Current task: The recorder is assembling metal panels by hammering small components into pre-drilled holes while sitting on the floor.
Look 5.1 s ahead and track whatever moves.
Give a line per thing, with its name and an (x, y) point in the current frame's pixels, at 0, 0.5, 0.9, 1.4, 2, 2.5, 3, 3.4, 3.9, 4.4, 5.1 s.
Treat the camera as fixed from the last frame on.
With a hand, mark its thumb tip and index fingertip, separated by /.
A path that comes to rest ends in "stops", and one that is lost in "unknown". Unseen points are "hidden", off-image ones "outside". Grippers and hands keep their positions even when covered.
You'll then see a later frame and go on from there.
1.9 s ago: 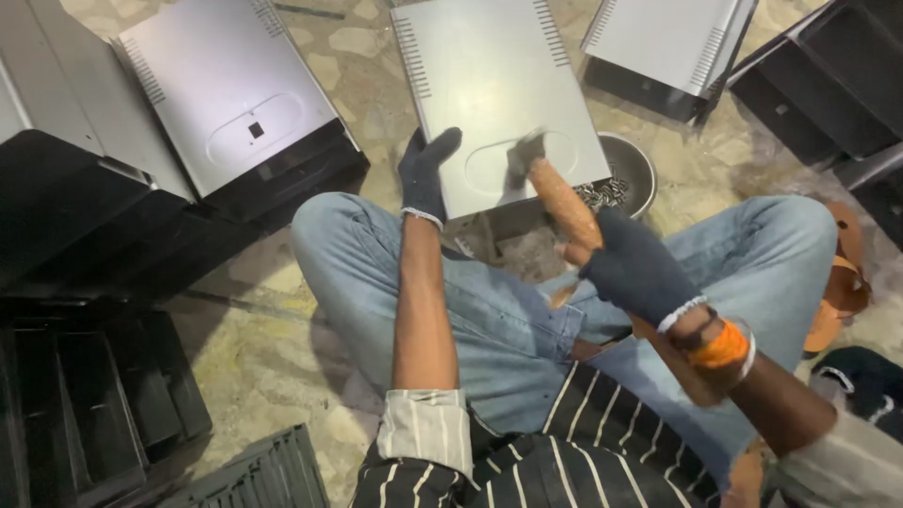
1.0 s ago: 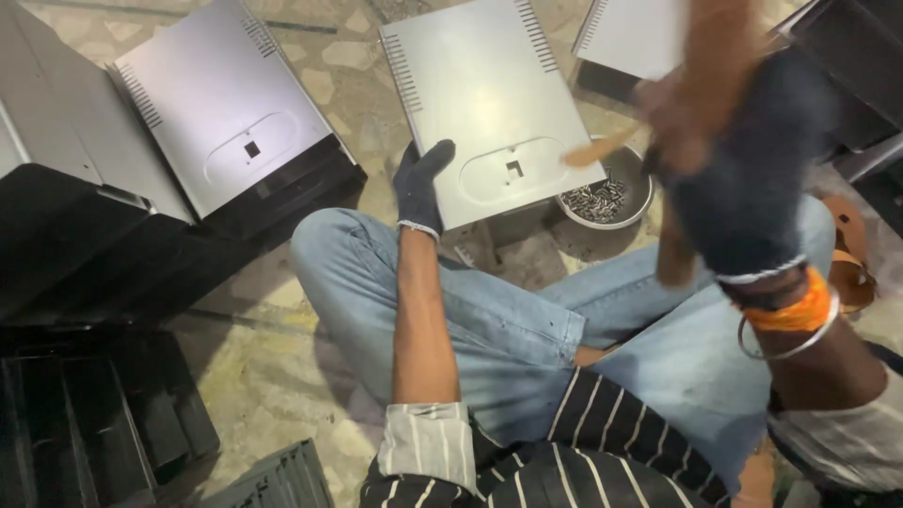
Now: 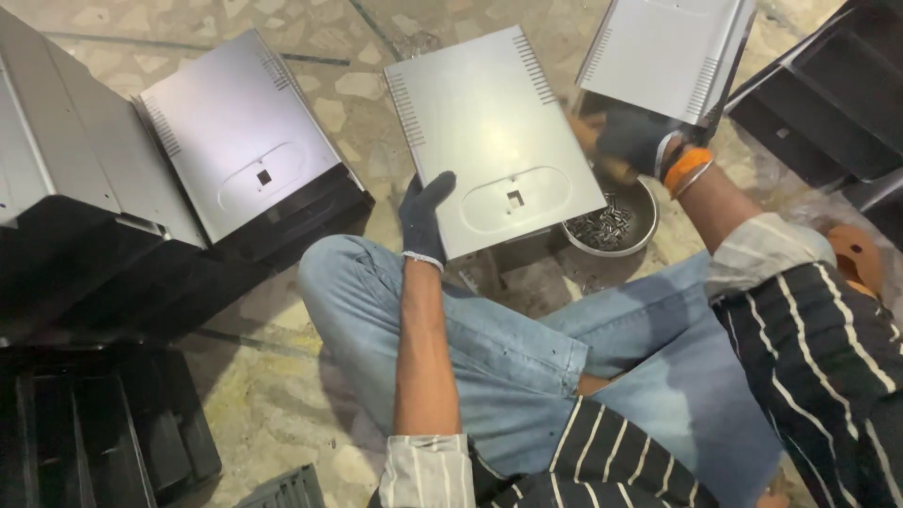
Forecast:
wooden-handled hammer: (593, 145) (599, 153) (606, 161) (617, 175) stops
vented silver metal panel: (494, 141) (493, 144) (484, 115) (385, 73) (217, 144) (234, 151) (249, 150) (254, 144) (257, 150) (257, 138) (257, 138)
left hand: (448, 179)/(444, 162) (447, 182)/(446, 170) (435, 168)/(433, 148) (305, 135)/(281, 100) (252, 160)/(291, 129) (287, 169)/(307, 143) (227, 196)/(197, 185) (291, 203)/(261, 185) (281, 176)/(278, 179) (482, 165)/(475, 153) (483, 194)/(480, 173)
right hand: (591, 155)/(582, 116) (588, 147)/(594, 151) (582, 134)/(575, 127) (474, 68)/(477, 37) (235, 251)/(204, 181) (252, 215)/(247, 210) (329, 164)/(346, 130) (343, 161)/(352, 140) (353, 171)/(363, 133) (537, 173)/(539, 158) (585, 245)/(586, 229)

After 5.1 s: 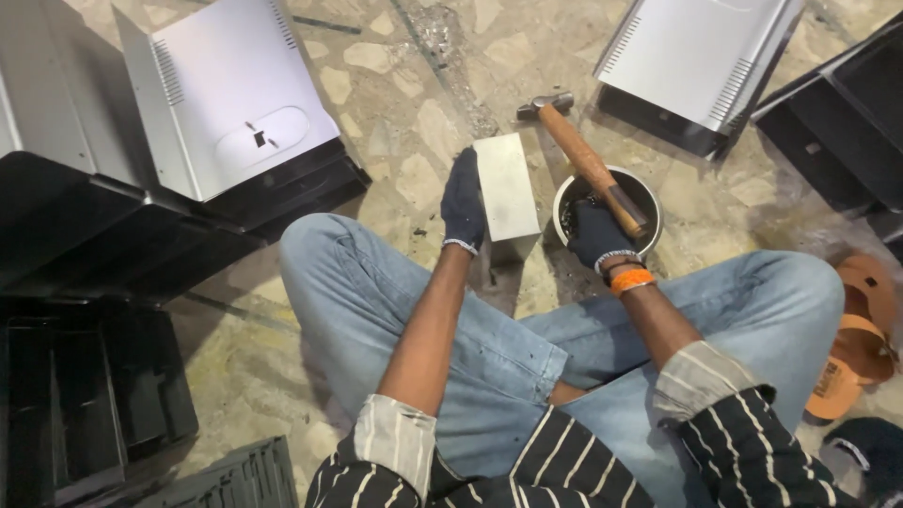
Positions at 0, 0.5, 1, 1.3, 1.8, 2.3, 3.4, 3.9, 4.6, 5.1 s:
vented silver metal panel: (694, 54) (694, 54) (694, 54) (694, 54) (694, 54) (694, 54) (694, 54) (694, 54) (703, 40) (668, 88)
left hand: (471, 173)/(471, 151) (471, 173)/(474, 151) (476, 165)/(471, 143) (475, 168)/(471, 146) (476, 174)/(476, 151) (478, 169)/(476, 151) (484, 159)/(479, 144) (494, 149)/(477, 127) (710, 153)/(709, 155) (673, 136)/(677, 133)
right hand: (573, 234)/(577, 218) (577, 225)/(577, 223) (537, 179)/(538, 170) (507, 211)/(507, 205) (509, 217)/(502, 213) (502, 230)/(489, 199) (509, 186)/(511, 175) (554, 168)/(556, 164) (722, 104)/(750, 103) (729, 142)/(743, 148)

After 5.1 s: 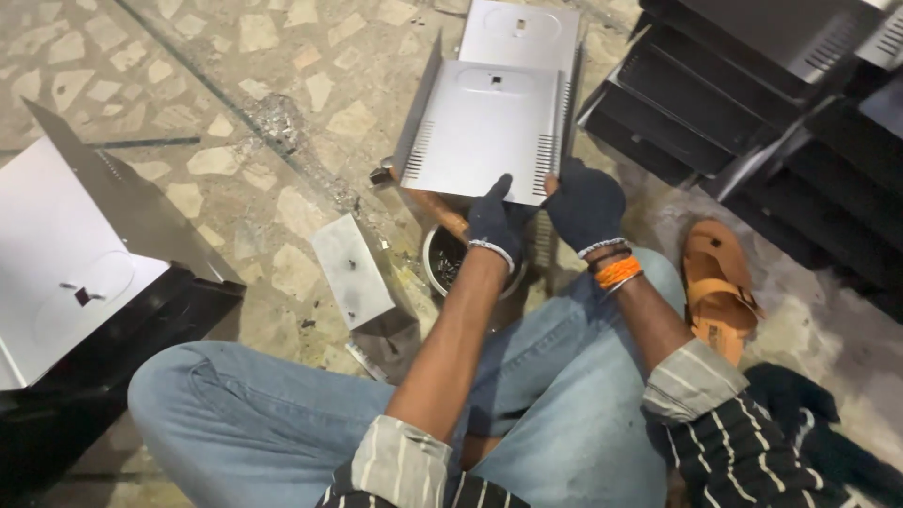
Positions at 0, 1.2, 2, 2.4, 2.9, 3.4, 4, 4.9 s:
vented silver metal panel: (487, 134) (324, 234) (285, 279) (307, 260) (306, 264) (302, 263) (293, 255) (287, 249)
left hand: (507, 176)/(513, 170) (241, 256)/(224, 215) (232, 272)/(250, 244) (292, 266)/(270, 243) (285, 267)/(252, 236) (286, 267)/(249, 235) (278, 261)/(241, 231) (271, 260)/(239, 234)
right hand: (549, 176)/(564, 178) (468, 232)/(479, 130) (425, 309)/(428, 242) (425, 301)/(431, 245) (430, 298)/(433, 243) (423, 297)/(428, 240) (415, 283)/(417, 231) (410, 270)/(414, 221)

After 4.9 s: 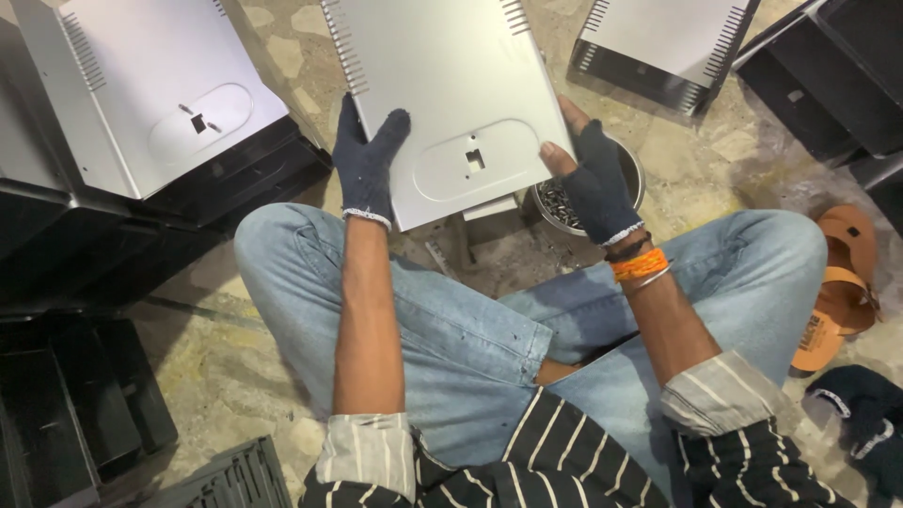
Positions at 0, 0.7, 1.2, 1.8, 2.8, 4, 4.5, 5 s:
wooden-handled hammer: hidden hidden hidden hidden (603, 70) (554, 232) (544, 241) (549, 232)
vented silver metal panel: (449, 89) (461, 101) (460, 100) (459, 104) stops
left hand: (404, 116)/(373, 86) (413, 129)/(377, 98) (412, 128)/(372, 98) (412, 130)/(379, 100) (403, 128)/(367, 99) (408, 129)/(362, 101) (411, 129)/(366, 101) (415, 131)/(384, 100)
right hand: (546, 150)/(559, 101) (557, 172)/(567, 124) (556, 167)/(571, 121) (556, 166)/(565, 122) (598, 135)/(602, 128) (538, 257)/(561, 232) (540, 269)/(562, 243) (526, 258)/(570, 242)

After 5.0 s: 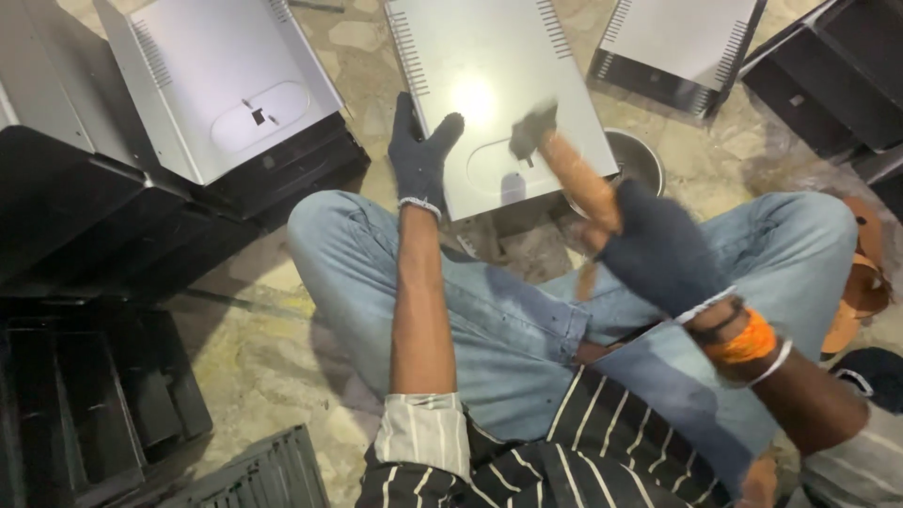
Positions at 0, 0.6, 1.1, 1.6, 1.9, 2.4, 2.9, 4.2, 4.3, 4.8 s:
wooden-handled hammer: (600, 205) (605, 151) (618, 163) (601, 169) (625, 70) (604, 94) stops
vented silver metal panel: (497, 93) (492, 90) (489, 95) (495, 95) (501, 94) (506, 91) outside (216, 37) stops
left hand: (461, 116)/(427, 89) (456, 116)/(418, 89) (457, 118)/(411, 91) (457, 118)/(415, 94) (460, 120)/(417, 93) (456, 118)/(416, 91) (368, 31)/outside (456, 72)/(444, 52) (478, 82)/(470, 69) (482, 139)/(479, 117)
right hand: (577, 230)/(618, 215) (577, 178)/(615, 148) (595, 188)/(620, 168) (574, 196)/(604, 181) (604, 79)/(626, 51) (613, 93)/(617, 94) (549, 28)/(537, 2) (498, 69)/(496, 56) (548, 101)/(548, 97) (594, 192)/(599, 182)

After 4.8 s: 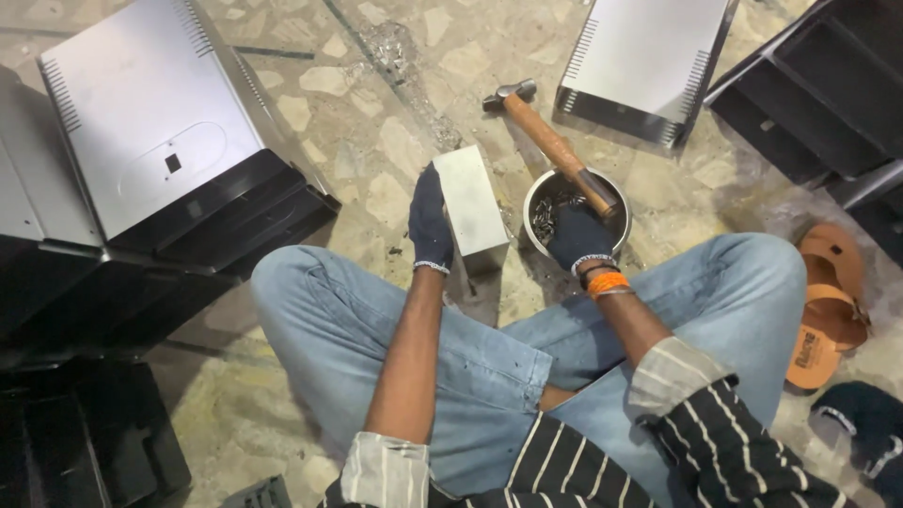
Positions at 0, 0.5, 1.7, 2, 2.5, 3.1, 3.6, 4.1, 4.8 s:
right hand: (554, 234)/(559, 224) (549, 227)/(549, 227) (521, 195)/(528, 195) (471, 250)/(471, 237) (467, 251)/(467, 234) (493, 224)/(510, 225) (474, 208)/(467, 196) stops

